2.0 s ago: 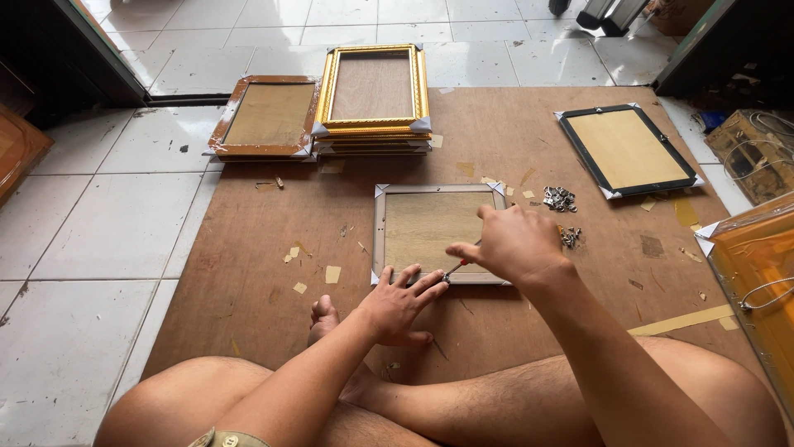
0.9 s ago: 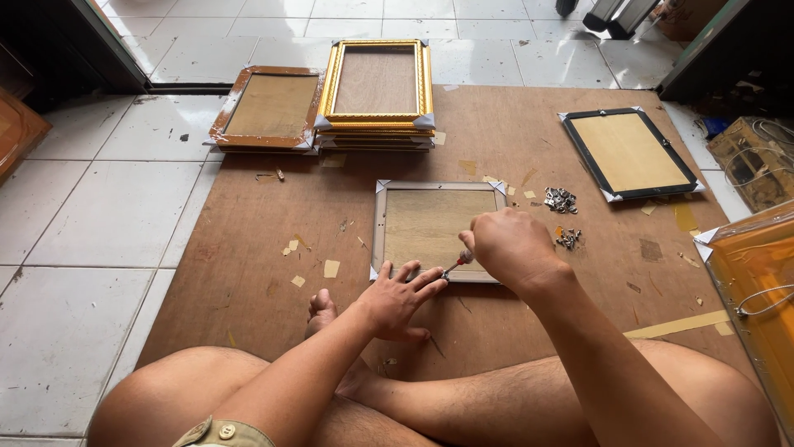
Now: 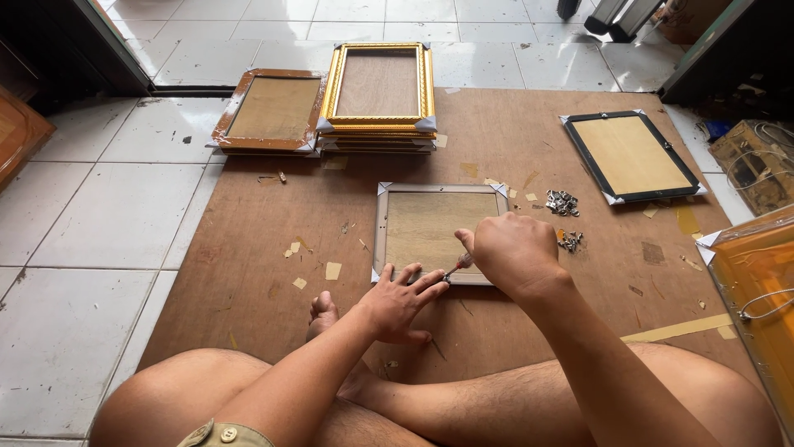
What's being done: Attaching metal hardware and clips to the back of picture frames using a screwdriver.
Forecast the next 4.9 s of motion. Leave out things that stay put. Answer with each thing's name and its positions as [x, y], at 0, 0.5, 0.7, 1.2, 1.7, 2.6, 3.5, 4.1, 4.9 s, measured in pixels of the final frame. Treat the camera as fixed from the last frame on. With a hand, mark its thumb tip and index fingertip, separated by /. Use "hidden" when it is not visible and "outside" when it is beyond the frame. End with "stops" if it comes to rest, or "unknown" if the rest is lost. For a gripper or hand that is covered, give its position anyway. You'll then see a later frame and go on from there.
right hand: [459, 232]/[492, 251] [469, 262]/[457, 231] [454, 221]/[484, 243] [469, 252]/[458, 246] [476, 227]/[485, 238] [470, 246]/[472, 247] [467, 262]/[457, 247] [464, 232]/[470, 241] [465, 224]/[498, 248]

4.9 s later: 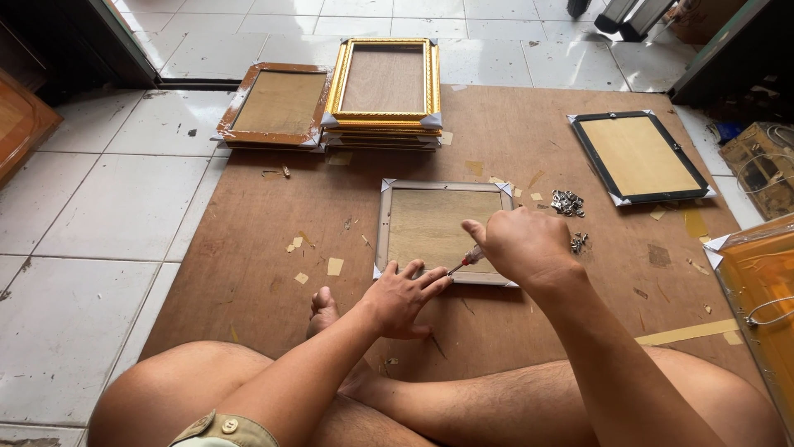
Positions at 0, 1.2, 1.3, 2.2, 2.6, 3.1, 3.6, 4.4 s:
red-handled screwdriver: [468, 260] [462, 261] [465, 259] [453, 258] [463, 260] [467, 255] [467, 260] [525, 159]
right hand: [469, 222]/[501, 246] [465, 254]/[466, 251] [478, 255]/[469, 249] [463, 249]/[443, 248] [464, 236]/[484, 248] [467, 264]/[460, 218] [479, 256]/[472, 244] [563, 170]/[550, 181]

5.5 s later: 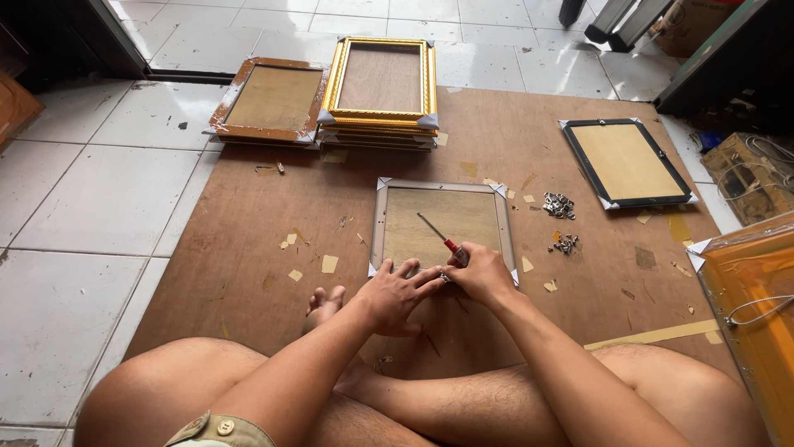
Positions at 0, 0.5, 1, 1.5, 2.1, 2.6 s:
red-handled screwdriver: [449, 245] [438, 249] [447, 237] [557, 148] [593, 209] [577, 210]
left hand: [416, 330]/[439, 284] [419, 328]/[441, 284] [418, 328]/[442, 282] [424, 323]/[441, 277] [435, 309]/[445, 275] [441, 319]/[445, 275]
right hand: [445, 271]/[448, 264] [447, 271]/[451, 267] [451, 260]/[455, 256] [546, 181]/[563, 178] [582, 235]/[590, 231] [571, 236]/[577, 233]

